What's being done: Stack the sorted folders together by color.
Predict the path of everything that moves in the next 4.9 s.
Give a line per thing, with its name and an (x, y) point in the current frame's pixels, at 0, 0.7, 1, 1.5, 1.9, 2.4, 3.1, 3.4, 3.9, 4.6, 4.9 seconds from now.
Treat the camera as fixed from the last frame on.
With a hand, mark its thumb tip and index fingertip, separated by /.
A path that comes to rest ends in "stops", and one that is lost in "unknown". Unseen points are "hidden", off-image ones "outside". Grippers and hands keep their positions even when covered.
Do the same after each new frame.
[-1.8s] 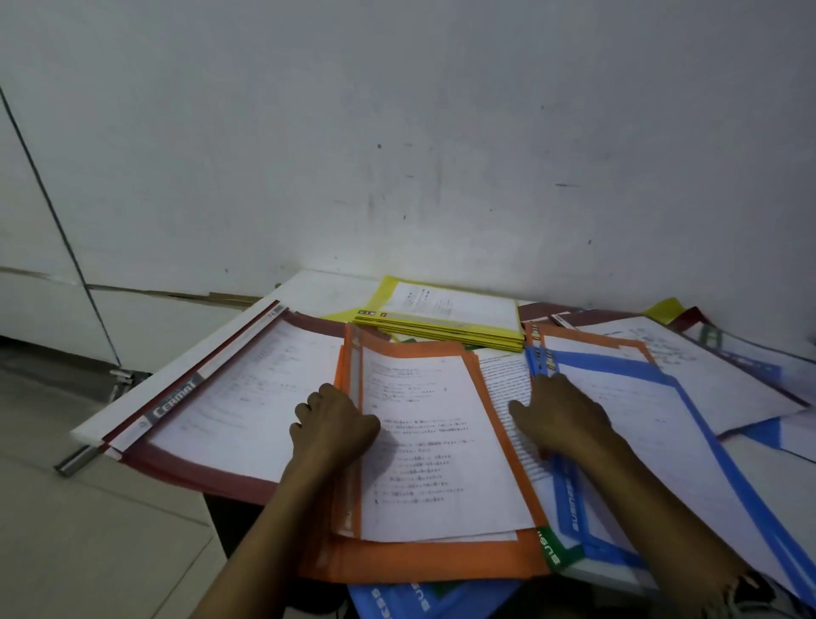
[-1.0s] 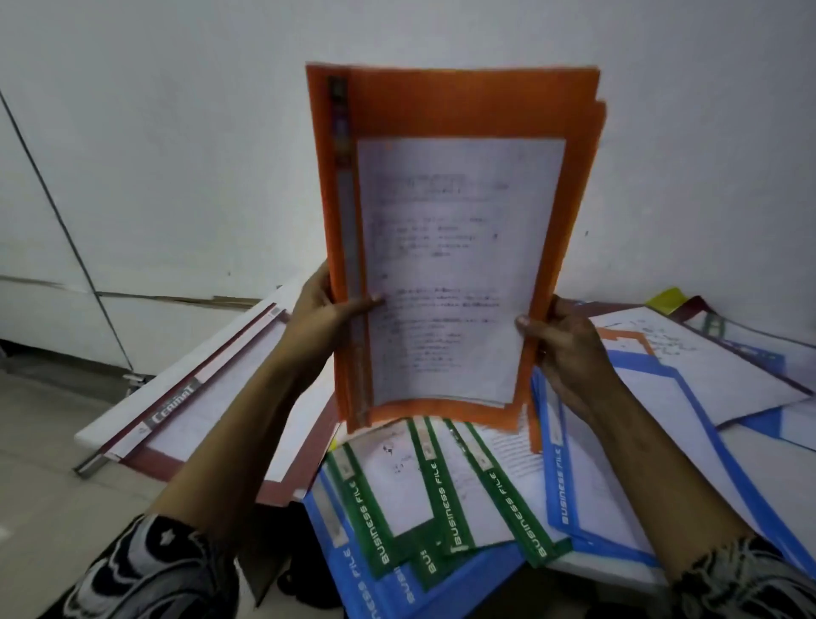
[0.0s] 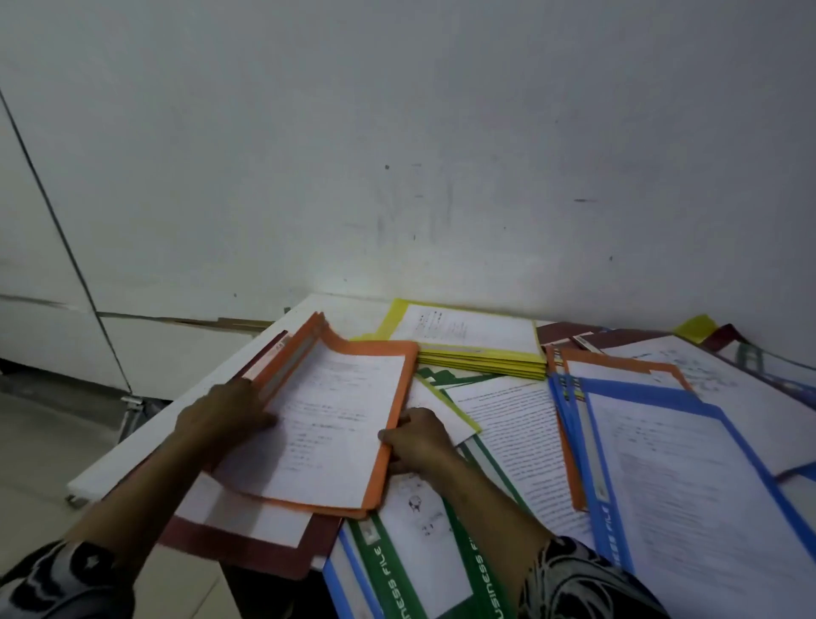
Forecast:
green folders with dense text page: (516, 447) (526, 513) (546, 493) (586, 474) (584, 466) (514, 459) (501, 357) (546, 323) outside outside outside
left hand: (278, 415)/(254, 399) (455, 470)/(434, 451) (466, 465)/(440, 467) (605, 446)/(580, 425) (565, 407)/(545, 416) (480, 407)/(484, 397) (472, 383)/(453, 364) (493, 353)/(478, 335) (772, 498)/(733, 457) (477, 489)/(480, 478) (352, 518)/(358, 520)
right hand: (381, 434)/(378, 427) (480, 491)/(505, 458) (558, 424)/(549, 440) (611, 456)/(593, 464) (578, 417)/(560, 434) (553, 429)/(558, 393) (554, 407)/(556, 382) (627, 375)/(621, 352) outside (629, 473)/(619, 453) (385, 613)/(420, 533)

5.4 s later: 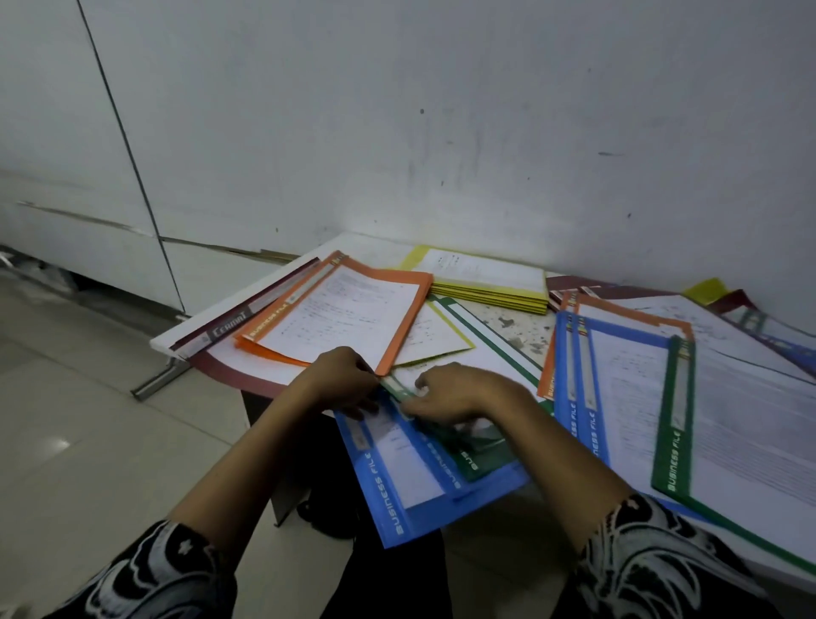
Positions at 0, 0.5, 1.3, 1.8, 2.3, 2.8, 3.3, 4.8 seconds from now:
green folders with table worksheet: (459, 383) (469, 389) (492, 338) (594, 270) (628, 159) (597, 285) (765, 367) (642, 272)
left hand: (376, 384)/(376, 392) (423, 405)/(421, 406) (493, 348)/(507, 352) (611, 272)/(610, 266) (538, 243)/(544, 223) (545, 293)/(531, 284) (710, 328)/(693, 299) (566, 288)/(553, 279)
right hand: (398, 404)/(424, 401) (465, 377)/(426, 342) (518, 368)/(498, 370) (629, 338)/(603, 331) (676, 280)/(677, 256) (658, 323)/(659, 295) outside (704, 311)/(710, 302)

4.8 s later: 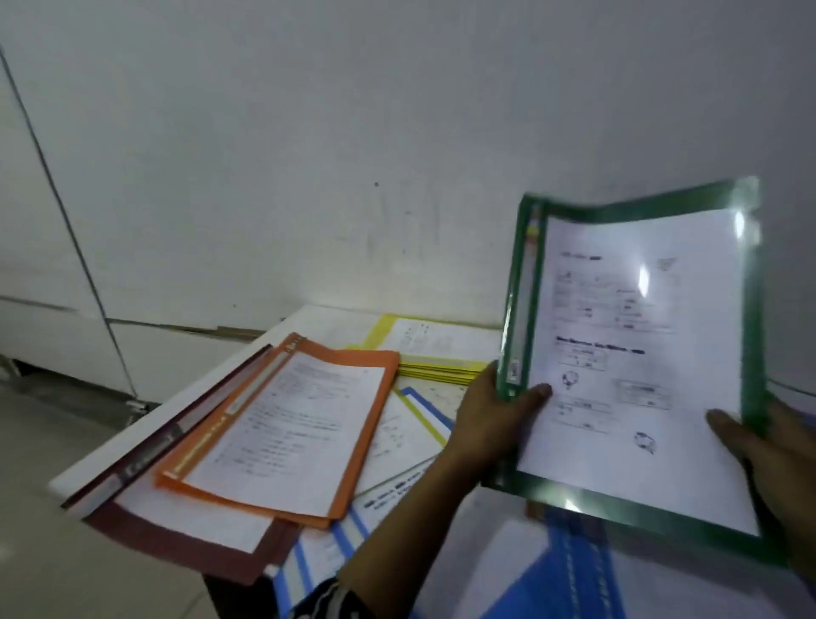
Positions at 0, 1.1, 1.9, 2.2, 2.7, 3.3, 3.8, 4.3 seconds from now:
green folders with table worksheet: (631, 364) (338, 347) stops
blue folder with picture worksheet: (465, 549) (465, 549) (450, 532) (462, 509) (457, 464) (544, 433) (689, 469) (696, 525)
blue folder with lined text page: (312, 562) (312, 562) (312, 562) (312, 562) (312, 562) (312, 562) (397, 570) (373, 549)
left hand: (549, 392)/(533, 375) (301, 368)/(290, 351) (353, 531)/(345, 504) (377, 510)/(365, 506) (465, 468)/(472, 464) (484, 418)/(505, 462) outside/(486, 506) (488, 504)/(496, 509)
right hand: (712, 415)/(714, 398) (430, 348)/(406, 355) (465, 483)/(502, 449) (466, 479)/(500, 456) (487, 453)/(513, 466) (578, 422)/(571, 429) (774, 496)/(772, 485) (633, 468)/(620, 497)

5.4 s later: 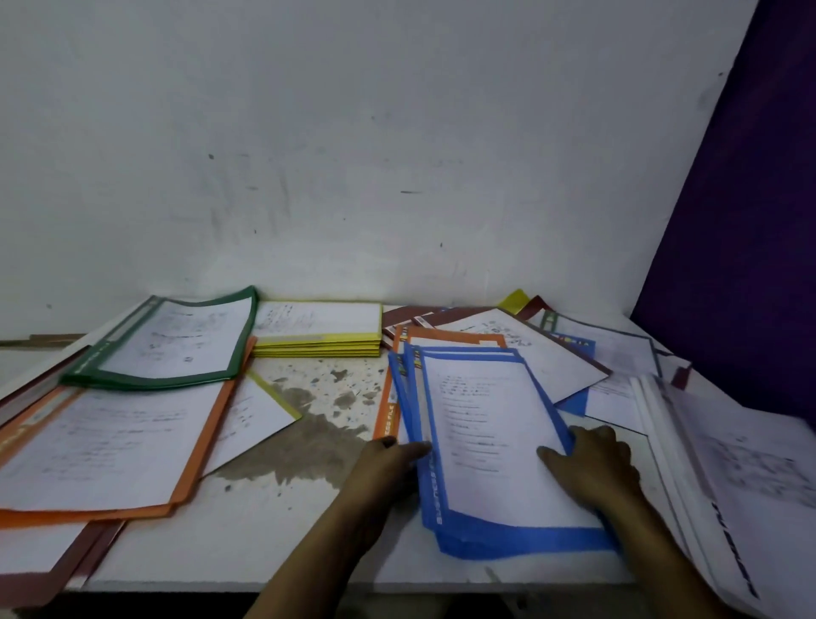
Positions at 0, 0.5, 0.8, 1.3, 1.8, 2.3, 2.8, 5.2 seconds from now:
blue folder with lined text page: (485, 440) (502, 400) (498, 351) (440, 346) (328, 434) (314, 430) stops
stack of blue folders: (478, 459) (494, 410) (490, 353) (441, 352) (327, 441) (308, 446) stops
thin pair of orange folders: (446, 340) (446, 340) (446, 340) (446, 340) (446, 340) (446, 340) (462, 401) hidden
left hand: (435, 447)/(426, 437) (453, 472)/(438, 414) (432, 436)/(405, 375) (403, 384)/(379, 368) (279, 420)/(257, 413) (293, 445)/(229, 377) (433, 396)/(416, 384) unknown
right hand: (537, 450)/(566, 437) (554, 421)/(573, 411) (570, 398)/(561, 350) (514, 396)/(516, 357) (400, 429)/(406, 382) (440, 424)/(439, 415) (520, 417)/(523, 402) (143, 398)/(171, 342)

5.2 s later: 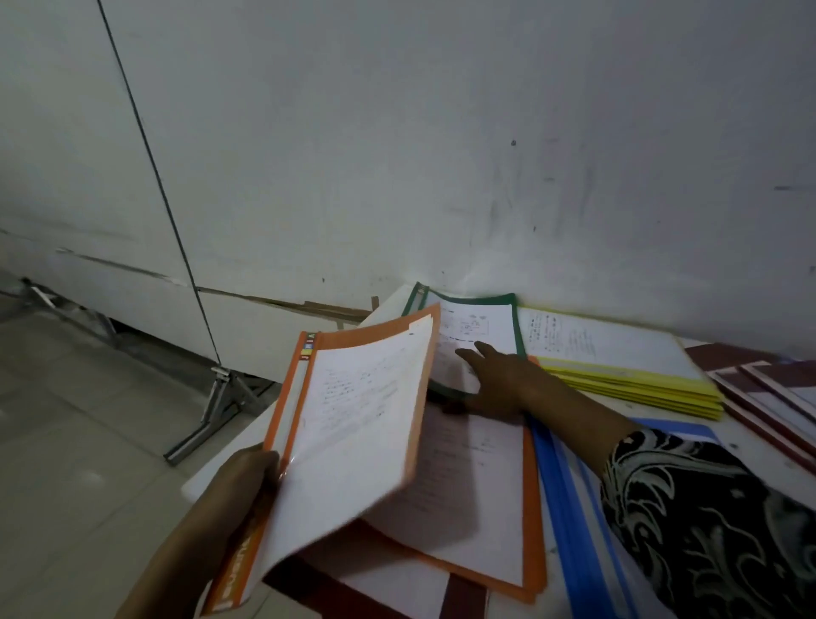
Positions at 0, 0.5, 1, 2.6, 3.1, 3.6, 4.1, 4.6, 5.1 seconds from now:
green folders with table worksheet: (469, 338) (472, 327) (515, 317) (473, 347) stops
thin pair of orange folders: hidden hidden (393, 439) (436, 448) stops
right hand: (446, 409)/(459, 347) (482, 354)/(476, 351) (525, 355)/(524, 348) outside outside outside outside outside outside

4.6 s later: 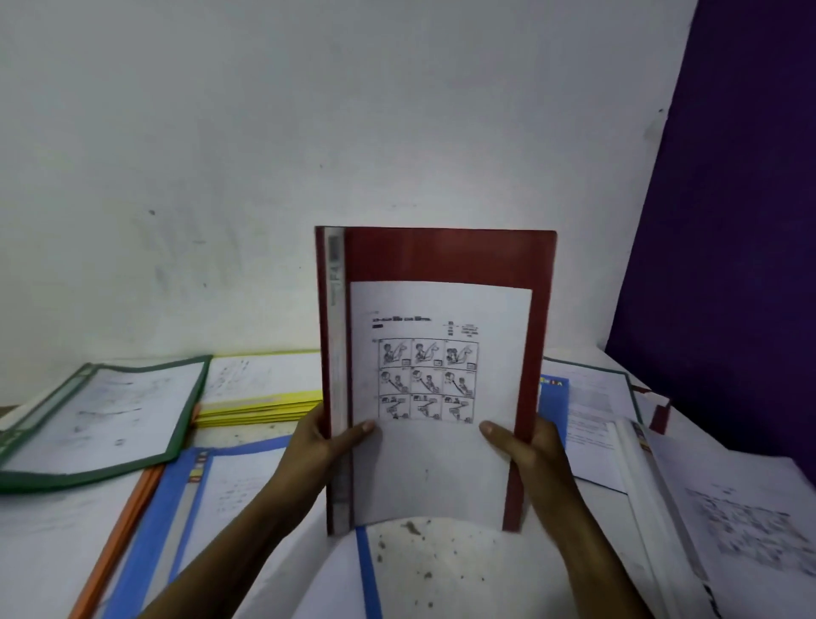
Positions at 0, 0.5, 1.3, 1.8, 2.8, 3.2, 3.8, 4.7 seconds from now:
thick stack of orange folders: (121, 542) (121, 542) (121, 542) (121, 542) outside (14, 608) outside outside
thin pair of orange folders: (57, 542) (57, 542) (57, 542) (81, 532) (55, 537) (45, 540) outside outside
maroon folders with comic worksheet: (431, 380) (376, 378) outside outside outside outside outside outside
left hand: (381, 422)/(364, 400) (318, 421)/(307, 399) outside outside outside outside outside (305, 451)/(318, 428)
right hand: (483, 425)/(482, 405) (459, 387)/(449, 397) outside outside outside outside outside (379, 455)/(391, 431)

